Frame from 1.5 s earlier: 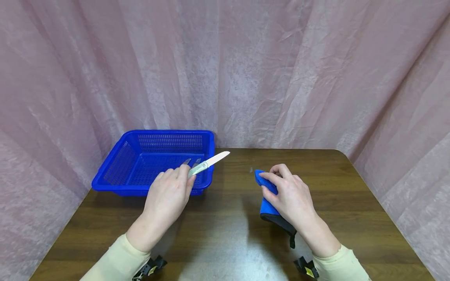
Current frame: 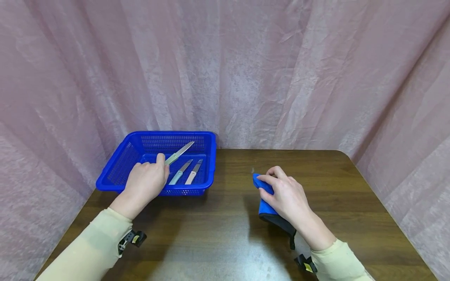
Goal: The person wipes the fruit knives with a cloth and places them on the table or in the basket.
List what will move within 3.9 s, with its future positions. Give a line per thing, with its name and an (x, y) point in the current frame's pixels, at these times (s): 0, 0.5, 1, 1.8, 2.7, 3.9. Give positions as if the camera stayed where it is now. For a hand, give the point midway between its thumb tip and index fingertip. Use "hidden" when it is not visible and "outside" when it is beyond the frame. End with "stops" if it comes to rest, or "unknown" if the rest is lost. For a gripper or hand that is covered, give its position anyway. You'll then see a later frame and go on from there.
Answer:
green-handled fruit knife: (177, 155) (172, 158) (166, 158) hidden (166, 170) (174, 163)

